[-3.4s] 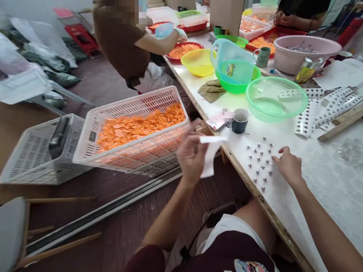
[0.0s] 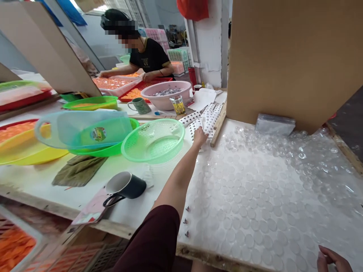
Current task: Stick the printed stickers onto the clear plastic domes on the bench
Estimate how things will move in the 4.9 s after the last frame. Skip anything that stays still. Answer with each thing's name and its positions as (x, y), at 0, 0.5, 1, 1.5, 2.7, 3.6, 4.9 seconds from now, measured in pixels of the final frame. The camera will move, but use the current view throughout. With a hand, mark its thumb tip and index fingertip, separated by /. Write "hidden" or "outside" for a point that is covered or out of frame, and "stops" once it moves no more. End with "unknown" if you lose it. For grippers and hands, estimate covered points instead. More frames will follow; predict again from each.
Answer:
white sheet of printed stickers: (204, 123) (202, 121) (202, 125) outside (188, 242) (179, 243) outside
left hand: (208, 135)/(202, 128) (210, 133)/(204, 125) (204, 125)/(204, 122) outside (190, 228)/(188, 239) (177, 233)/(178, 244) (162, 238)/(165, 245)

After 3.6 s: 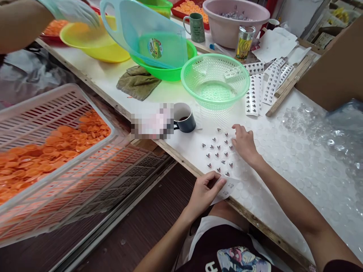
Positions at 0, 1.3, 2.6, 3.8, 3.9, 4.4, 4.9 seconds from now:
white sheet of printed stickers: (226, 187) (209, 209) (223, 185) (219, 182) stops
small printed sticker: hidden hidden hidden (252, 116) (255, 117) (249, 128) (249, 130)
left hand: (226, 180)/(222, 187) (221, 179)/(216, 183) (222, 175)/(220, 181) (216, 174)/(215, 180) stops
right hand: (236, 139)/(231, 129) (218, 188)/(213, 180) (225, 170)/(226, 157) (252, 119)/(253, 113) (253, 119)/(255, 119) (250, 128)/(250, 129) (250, 128)/(250, 131)

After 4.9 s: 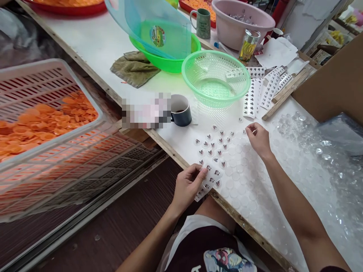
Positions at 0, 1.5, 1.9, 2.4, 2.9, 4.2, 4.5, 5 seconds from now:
white sheet of printed stickers: (209, 180) (211, 178) (210, 178) (213, 177) (212, 176) (213, 174) (213, 175) (211, 177)
small printed sticker: hidden hidden hidden (215, 162) (225, 149) (238, 138) (237, 140) (235, 142)
left hand: (208, 169)/(206, 176) (212, 165)/(211, 170) (212, 165)/(210, 170) (213, 166)/(212, 172) (211, 166)/(210, 172) stops
right hand: (246, 130)/(246, 133) (222, 165)/(221, 164) (222, 166)/(222, 170) (215, 160)/(223, 144) (230, 148)/(239, 133) (238, 138)/(240, 141) (238, 139)/(238, 140) (218, 169)/(221, 169)

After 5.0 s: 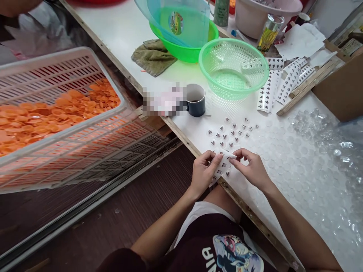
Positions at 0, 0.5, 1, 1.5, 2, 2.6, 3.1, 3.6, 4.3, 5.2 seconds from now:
white sheet of printed stickers: (222, 166) (222, 169) (224, 175) (228, 173) (208, 182) (213, 180) (214, 181) (214, 180) (215, 190) (218, 190)
small printed sticker: hidden hidden (224, 158) (235, 156) (251, 141) (242, 144) (239, 149) hidden hidden hidden
small printed sticker: hidden hidden hidden hidden hidden hidden hidden hidden (224, 171) (247, 155)
left hand: (222, 155)/(219, 161) (223, 157)/(220, 162) (225, 162)/(223, 167) (227, 173)/(228, 158) (218, 173)/(215, 179) (220, 172)/(217, 179) (221, 172)/(218, 178) (220, 170)/(215, 178) (219, 169)/(217, 174) (221, 178)/(218, 183)
right hand: (229, 160)/(231, 159) (230, 163)/(230, 163) (228, 157)/(235, 146) (237, 157)/(247, 143) (254, 139)/(263, 131) (246, 143)/(245, 131) (239, 148)/(240, 151) (230, 156)/(232, 154) (227, 173)/(225, 173) (249, 155)/(257, 147)

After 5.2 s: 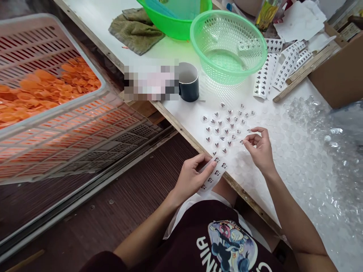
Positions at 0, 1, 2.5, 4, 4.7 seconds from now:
left hand: (216, 163)/(214, 169) (213, 161)/(211, 167) (224, 163)/(218, 170) (225, 164)/(222, 171) (222, 158)/(215, 167)
right hand: (244, 141)/(252, 132) (242, 139)/(243, 142) (236, 163)/(237, 157) (252, 126)/(252, 127) (239, 139)/(239, 137)

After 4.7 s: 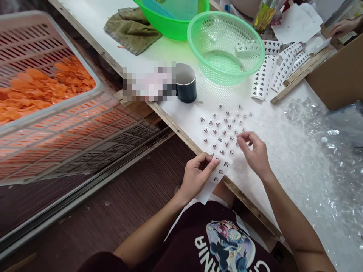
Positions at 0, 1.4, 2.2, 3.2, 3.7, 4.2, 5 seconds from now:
white sheet of printed stickers: (216, 176) (210, 187) (209, 184) (216, 184) (226, 185) (219, 186) (217, 185)
small printed sticker: hidden (241, 158) (233, 164) hidden hidden hidden hidden
left hand: (219, 161)/(213, 170) (212, 175)/(207, 184) (212, 173)/(208, 181) (220, 171)/(218, 175) (225, 178)/(220, 185) (217, 179)/(213, 187) (214, 178)/(208, 187)
right hand: (236, 141)/(237, 139) (244, 156)/(252, 147) (235, 163)/(234, 165) (228, 176)/(227, 175) (233, 171)/(241, 159) (228, 176)/(236, 162) (231, 170)/(230, 162)

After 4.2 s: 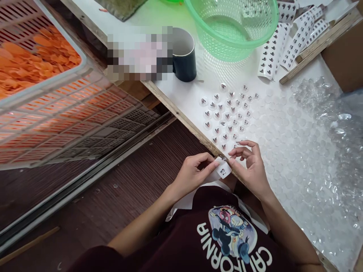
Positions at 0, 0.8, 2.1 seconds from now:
small printed sticker: (226, 159) (231, 155) (241, 155)
right hand: (231, 159)/(240, 145) (234, 154)/(232, 146) (244, 154)/(243, 158)

